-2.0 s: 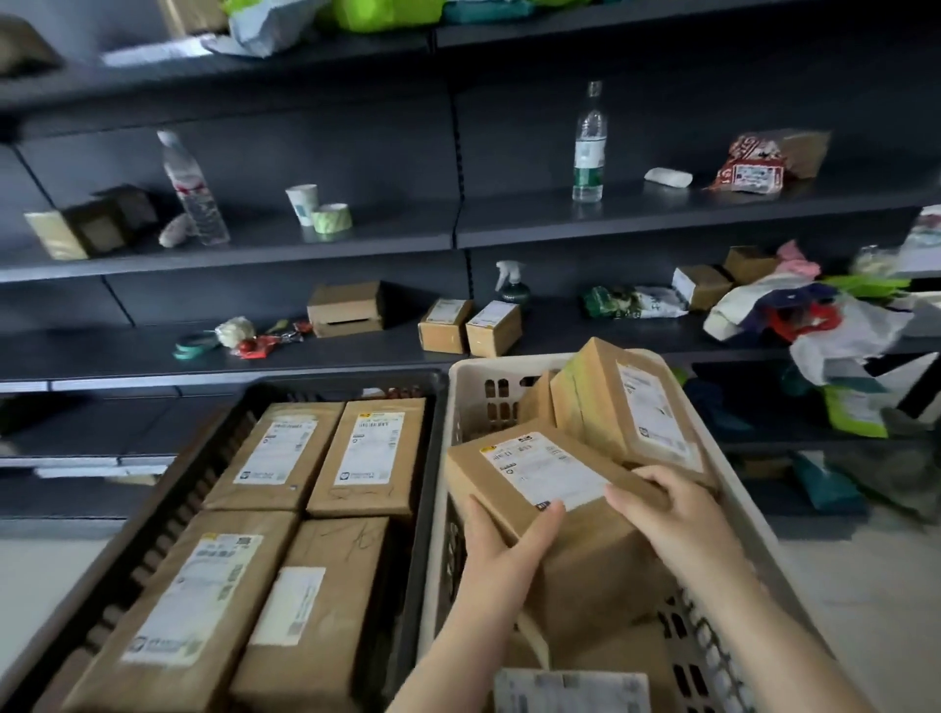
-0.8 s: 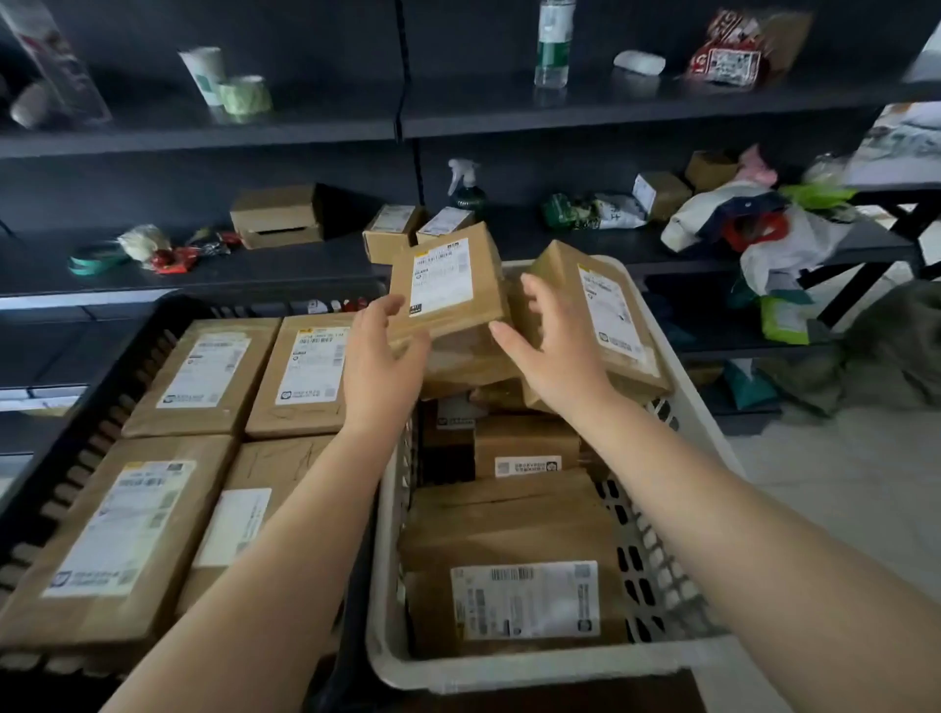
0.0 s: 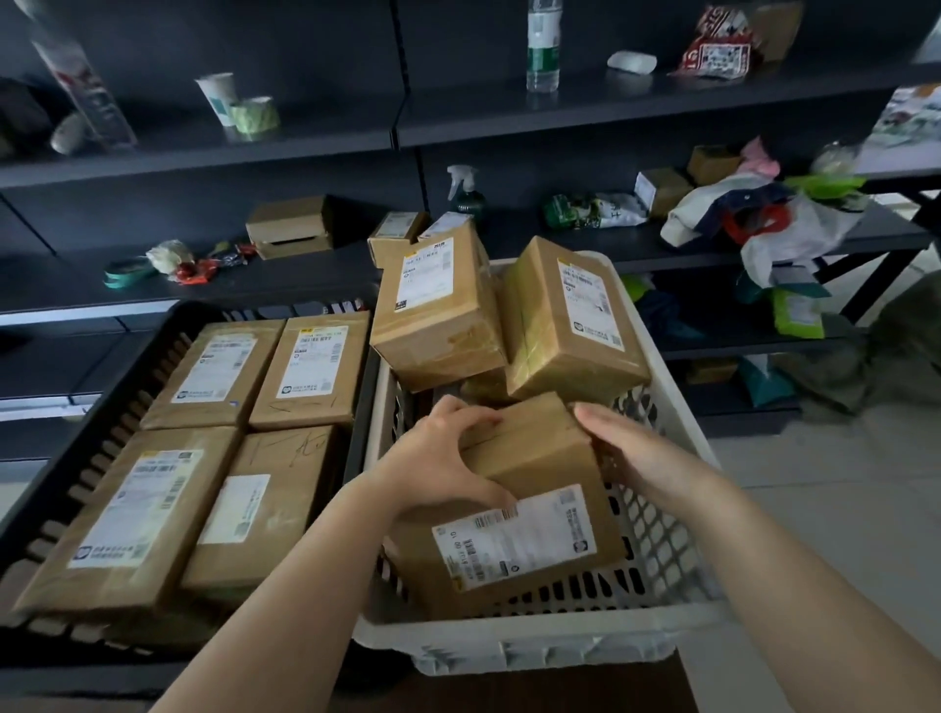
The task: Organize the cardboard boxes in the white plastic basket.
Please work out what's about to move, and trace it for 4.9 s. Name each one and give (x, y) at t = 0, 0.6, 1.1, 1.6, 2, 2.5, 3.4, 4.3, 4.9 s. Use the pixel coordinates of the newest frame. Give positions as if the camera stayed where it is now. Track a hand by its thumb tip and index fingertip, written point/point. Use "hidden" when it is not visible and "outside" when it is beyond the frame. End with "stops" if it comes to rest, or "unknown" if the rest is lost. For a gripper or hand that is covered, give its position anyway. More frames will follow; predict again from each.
cardboard box with a hole: (503, 507) (418, 240) (404, 243) (408, 246) (408, 246) (408, 246) (408, 246) (419, 248) (576, 491)
small flat cardboard box: (456, 419) (456, 419) (456, 419) (506, 477) (505, 494) (558, 511) (482, 521) (449, 474) (449, 474)
left hand: (517, 500)/(509, 414) (374, 207)/(368, 223) (272, 274)/(275, 271) (482, 466)/(452, 446) (472, 466)/(476, 444) (526, 534)/(487, 566) (454, 498)/(437, 490) (343, 207)/(341, 218) (529, 444)/(498, 402)
right hand: (561, 415)/(546, 414) (440, 201)/(466, 204) (446, 213)/(490, 194) (520, 448)/(565, 428) (534, 457)/(561, 453) (544, 529)/(539, 461) (490, 492)/(496, 489) (422, 197)/(446, 186) (588, 452)/(599, 434)

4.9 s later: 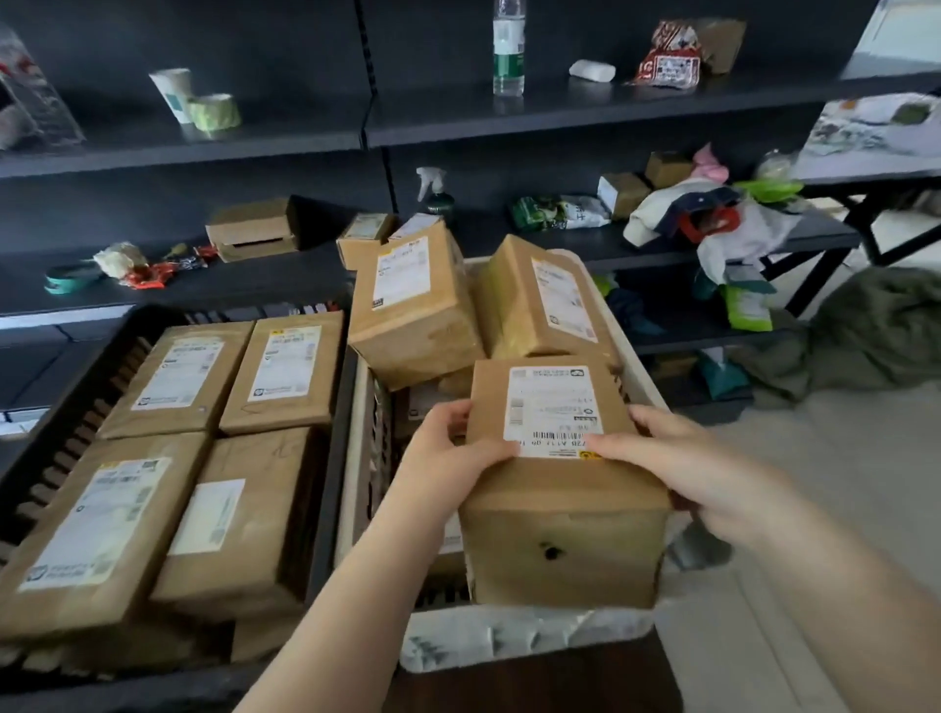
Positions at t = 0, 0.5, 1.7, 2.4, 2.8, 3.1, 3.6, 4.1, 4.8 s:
taped cardboard box with label: (415, 306) (415, 306) (415, 306) (415, 306) (415, 306) (415, 306) (406, 294) (448, 298) (585, 460)
cardboard box with a hole: (559, 478) (564, 507) (553, 505) stops
cardboard box with yellowish tape: (544, 306) (544, 306) (544, 309) (510, 482) (438, 479) (440, 501) (441, 477) stops
left hand: (515, 432)/(481, 394) (542, 483)/(511, 476) (556, 331)/(501, 316) (505, 501)/(469, 497) (436, 526)/(397, 487) (450, 413)/(439, 388) (410, 343)/(382, 330) (428, 333)/(403, 325) (548, 451)/(517, 438)
right hand: (572, 436)/(581, 419) (545, 483)/(564, 464) (559, 345)/(569, 318) (524, 499)/(552, 401) (453, 512)/(472, 431) (452, 465)/(449, 425) (415, 374)/(445, 321) (461, 320)/(489, 301) (597, 492)/(586, 448)

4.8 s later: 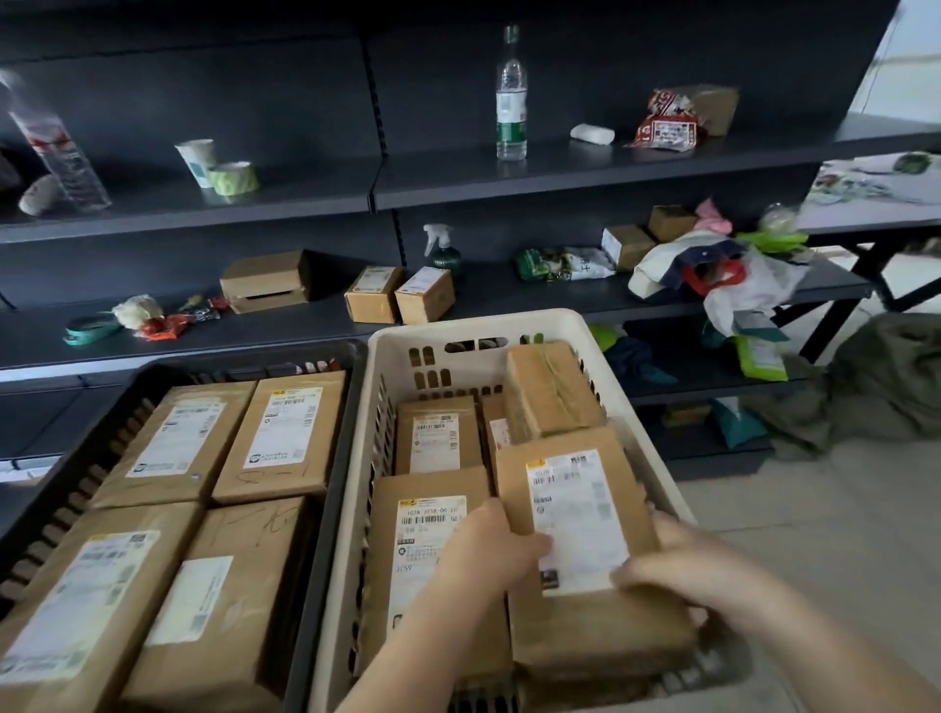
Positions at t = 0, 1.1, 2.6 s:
taped cardboard box with label: (588, 547) (568, 528) (568, 528)
small cardboard box with taped seam: (551, 391) (534, 379) (529, 401)
left hand: (550, 534)/(517, 515) (516, 412)/(523, 426) (470, 412)/(469, 409)
right hand: (602, 585)/(590, 530) (509, 405)/(573, 379) (515, 428)/(525, 399)

